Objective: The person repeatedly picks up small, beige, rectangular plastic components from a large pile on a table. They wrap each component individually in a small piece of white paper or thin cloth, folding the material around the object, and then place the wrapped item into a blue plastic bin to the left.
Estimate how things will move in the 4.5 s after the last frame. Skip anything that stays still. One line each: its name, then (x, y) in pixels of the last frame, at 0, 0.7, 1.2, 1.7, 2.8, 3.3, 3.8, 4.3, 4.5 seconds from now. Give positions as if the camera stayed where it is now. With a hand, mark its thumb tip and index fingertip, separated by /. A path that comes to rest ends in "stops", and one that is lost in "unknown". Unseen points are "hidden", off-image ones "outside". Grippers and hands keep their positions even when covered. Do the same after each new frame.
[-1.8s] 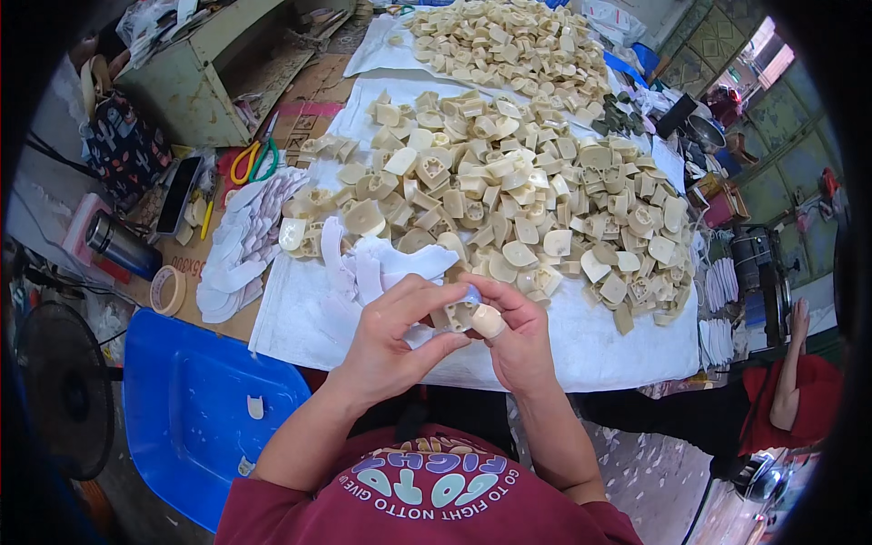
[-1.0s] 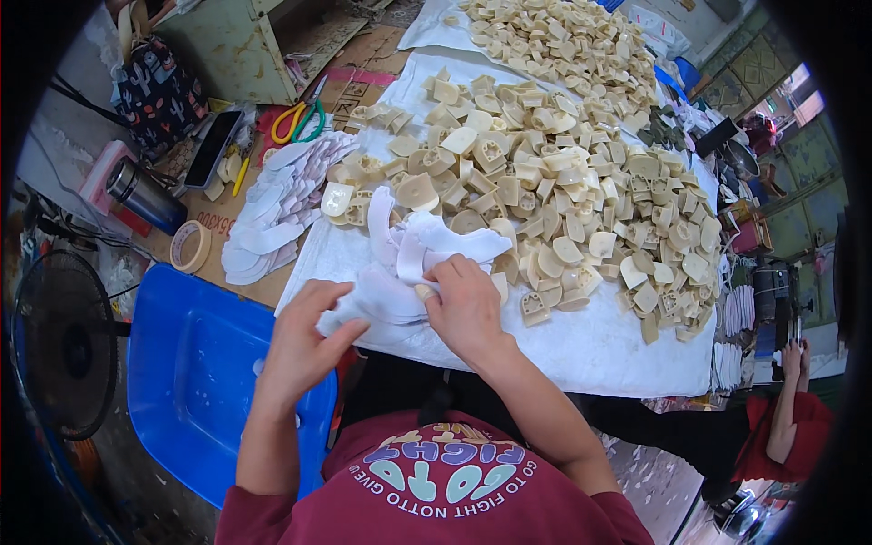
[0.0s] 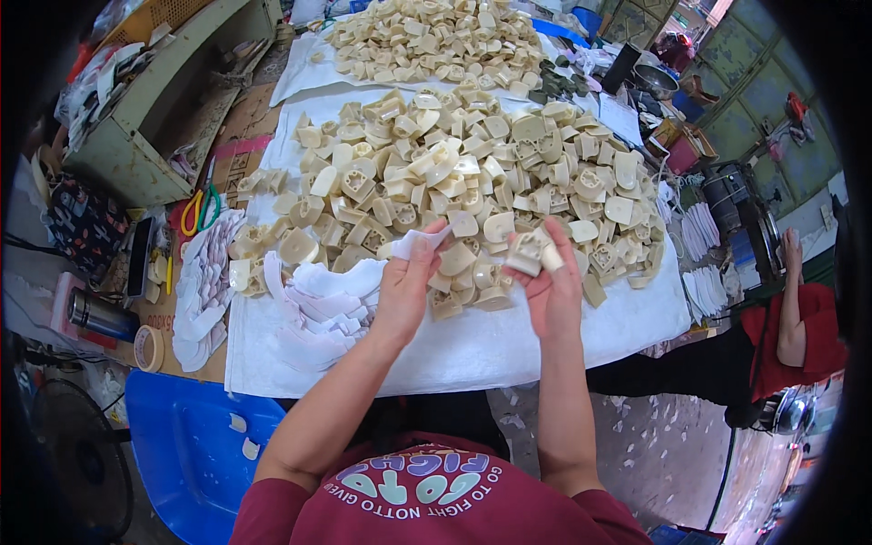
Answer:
beige plastic heel piece: (526, 253) (364, 341) (385, 328) (377, 346) (402, 320) (397, 326) (397, 321) (381, 330) (368, 350)
curved white and pink wrapping strip: (420, 243) (348, 276) (352, 295) (348, 308) (392, 300) (383, 315) (381, 308) (367, 344) (389, 313)
left hand: (421, 234)/(441, 223) (315, 277)/(350, 256) (319, 290)/(344, 271) (327, 320)/(353, 285) (378, 316)/(395, 306) (384, 331)/(392, 265) (382, 323)/(387, 308) (369, 354)/(366, 336) (356, 367)/(349, 357)
right hand: (548, 247)/(548, 217) (363, 370)/(354, 306) (389, 348)/(386, 310) (401, 350)/(391, 329) (421, 336)/(418, 313) (422, 337)/(404, 321) (395, 334)/(401, 316) (396, 358)/(393, 306) (431, 330)/(451, 243)

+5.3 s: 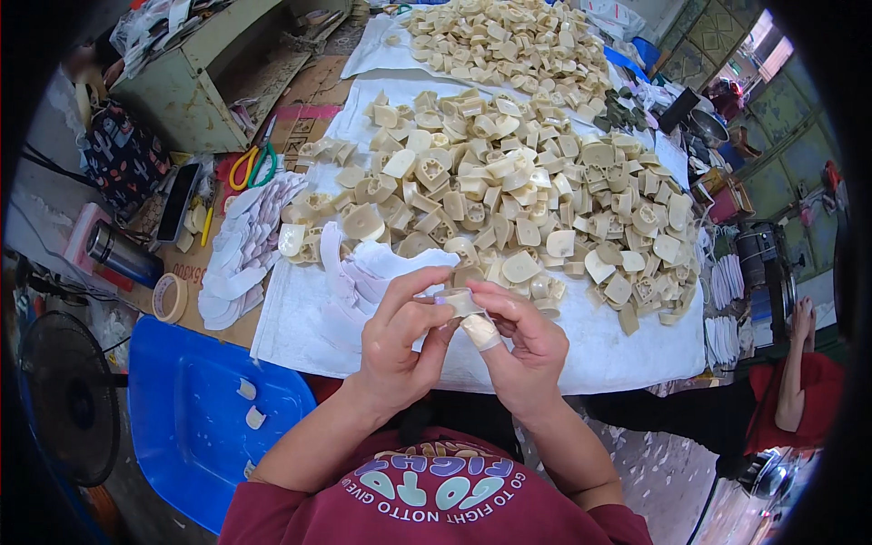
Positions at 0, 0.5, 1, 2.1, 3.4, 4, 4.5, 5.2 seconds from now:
beige plastic heel piece: (456, 302) (457, 329) (450, 302) (439, 312) (462, 317) (470, 306) (455, 292) (479, 317)
curved white and pink wrapping strip: (454, 292) (437, 309) hidden hidden (464, 298) (468, 286) (450, 273) (475, 313)
left hand: (449, 318)/(451, 310) (457, 319)/(452, 307) (449, 310)/(442, 273) (437, 270)/(425, 218) (448, 331)/(466, 276) (481, 321)/(462, 291) (471, 309)/(440, 282) (450, 314)/(476, 296)
right hand: (470, 329)/(478, 296) (476, 328)/(476, 306) (470, 318)/(472, 308) (443, 309)/(433, 264) (481, 303)/(468, 282) (502, 284)/(474, 272) (478, 293)/(463, 260) (476, 327)/(450, 334)

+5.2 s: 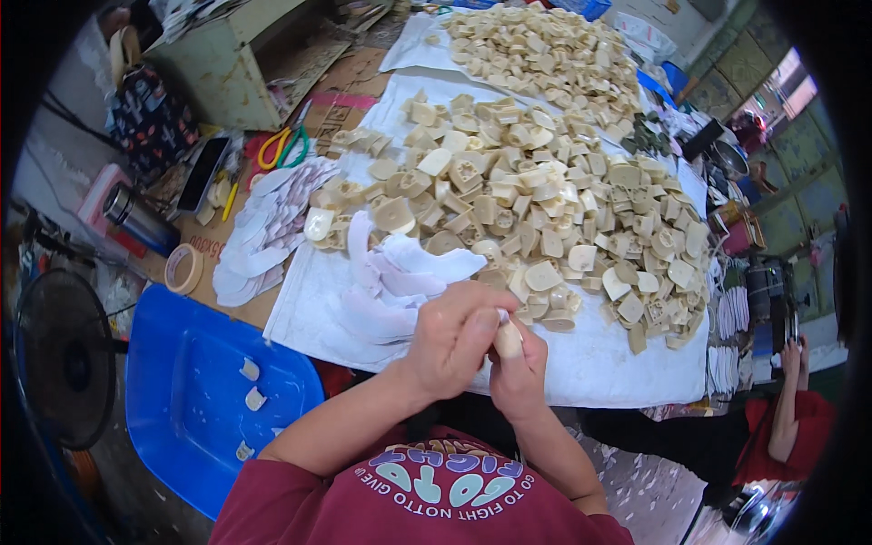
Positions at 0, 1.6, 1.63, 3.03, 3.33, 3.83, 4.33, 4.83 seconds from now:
beige plastic heel piece: (500, 320) (227, 440) stops
beige plastic heel piece: hidden hidden hidden (547, 266) (487, 324) (492, 327) (492, 308) (494, 322)
curved white and pink wrapping strip: hidden (427, 267) (422, 266) (490, 282) (475, 283) (470, 290) (481, 289) (488, 302)
left hand: (481, 313)/(504, 299) (423, 275)/(425, 251) (398, 265)/(402, 248) (491, 265)/(508, 260) (456, 273)/(480, 259) (458, 291)/(487, 265) (465, 290)/(481, 281) (476, 308)/(488, 295)
right hand: (500, 329)/(472, 334) (441, 279)/(432, 272) (449, 275)/(442, 267) (549, 290)/(547, 253) (500, 334)/(514, 308) (505, 337)/(516, 315) (509, 335)/(517, 307) (513, 337)/(513, 318)

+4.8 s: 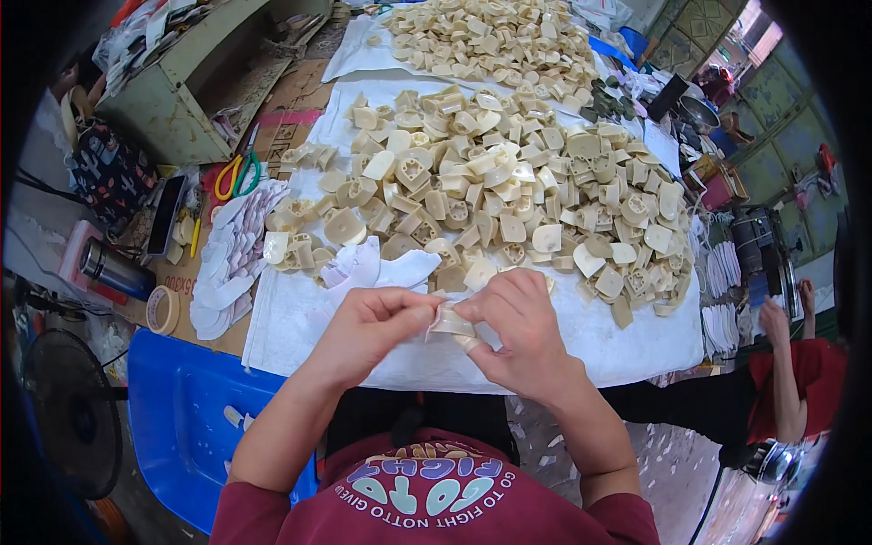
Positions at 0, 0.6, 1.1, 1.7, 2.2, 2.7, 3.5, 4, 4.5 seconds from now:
beige plastic heel piece: (452, 322) (448, 324) (445, 318) (436, 349) (436, 308) (431, 322) (418, 311) (427, 292) (416, 323)
curved white and pink wrapping strip: (443, 302) (428, 315) (434, 299) (457, 324) (444, 302) (448, 316) (402, 312) (406, 322) (410, 333)
left hand: (431, 310)/(444, 294) (419, 310)/(436, 296) (426, 325)/(430, 316) (417, 367)/(425, 357) (422, 330)/(430, 318) (431, 313)/(425, 296) (419, 316)/(419, 305) (399, 284)/(441, 272) (399, 272)/(404, 234)
right hand: (475, 335)/(470, 316) (448, 332)/(448, 311) (441, 336)/(447, 316) (484, 338)/(463, 309) (447, 343)/(444, 304) (450, 326)/(444, 299) (448, 314)/(452, 302) (450, 314)/(455, 298) (424, 309)/(405, 268)

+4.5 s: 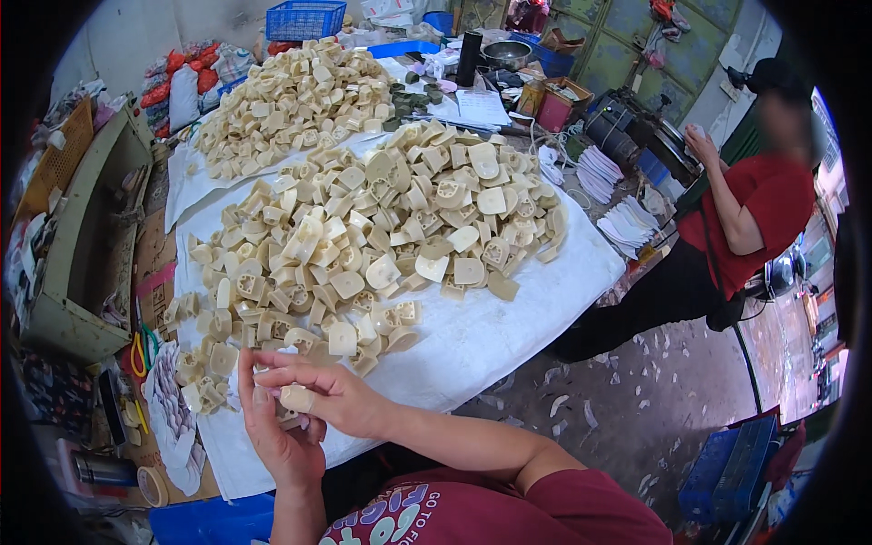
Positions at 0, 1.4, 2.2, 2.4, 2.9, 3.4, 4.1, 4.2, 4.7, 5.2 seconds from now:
beige plastic heel piece: (292, 413) (327, 398) (316, 376) (307, 373) (288, 370) (297, 396) outside outside stops
curved white and pink wrapping strip: (292, 422) (313, 416) (290, 370) (281, 367) (271, 375) (275, 399) hidden hidden hidden hidden
curved white and pink wrapping strip: hidden hidden hidden hidden hidden hidden (257, 406) (249, 413) (257, 394) (244, 434)
glittery pink and blue wrapping strip: hidden hidden hidden hidden hidden hidden hidden (229, 398) (221, 373) (233, 387)
left hand: (249, 385)/(251, 348) (309, 417)/(288, 382) (317, 385)/(284, 382) (312, 380)/(277, 379) (281, 393)/(275, 371) (252, 407)/(292, 397) (243, 463)/(219, 445) (259, 443)/(244, 425) (247, 386)/(254, 387) (220, 432)/(228, 413)
right hand: (290, 400)/(261, 375) (323, 382)/(308, 380) (306, 354)/(290, 349) (304, 357)/(286, 350) (292, 389)/(268, 352) (291, 433)/(263, 385) (278, 387)/(258, 384) (274, 380)/(256, 374) (270, 373)/(249, 364) (289, 368)/(262, 356)

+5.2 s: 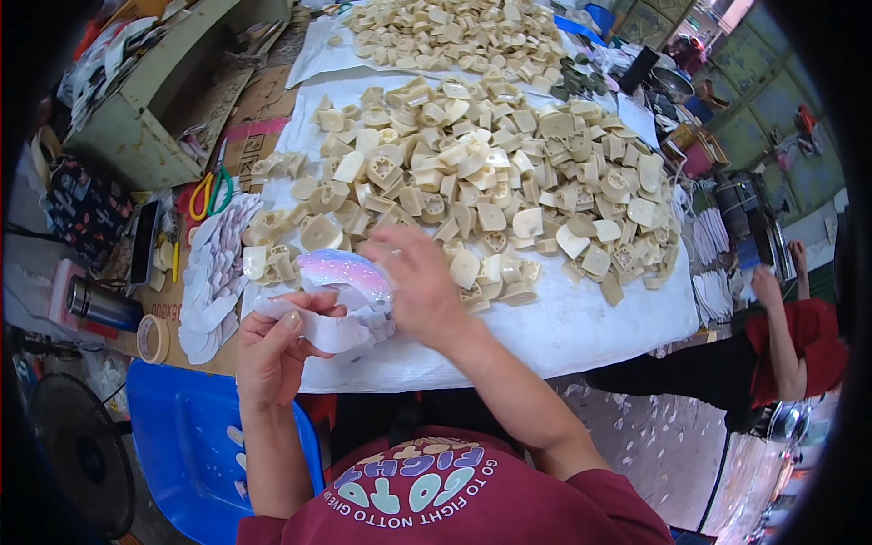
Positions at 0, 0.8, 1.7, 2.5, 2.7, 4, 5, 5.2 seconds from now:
curved white and pink wrapping strip: (322, 327) (416, 254) (387, 291) (413, 299) (407, 309) (435, 304) (389, 290) (403, 287)
cream plastic heel piece: hidden (586, 216) (424, 319) (425, 319) (420, 326) (410, 339) (401, 297) (407, 307)
left hand: (293, 314)/(311, 295) (391, 247)/(410, 231) (372, 297)/(402, 261) (396, 316)/(412, 293) (417, 329)/(421, 268) (400, 359)/(393, 349) (403, 299)/(392, 284) (398, 293)/(390, 280)
right hand: (402, 274)/(379, 249) (576, 221)/(586, 203) (441, 325)/(436, 296) (457, 326)/(443, 306) (446, 332)/(430, 313) (464, 324)/(456, 259) (417, 305)/(416, 286) (431, 300)/(426, 285)

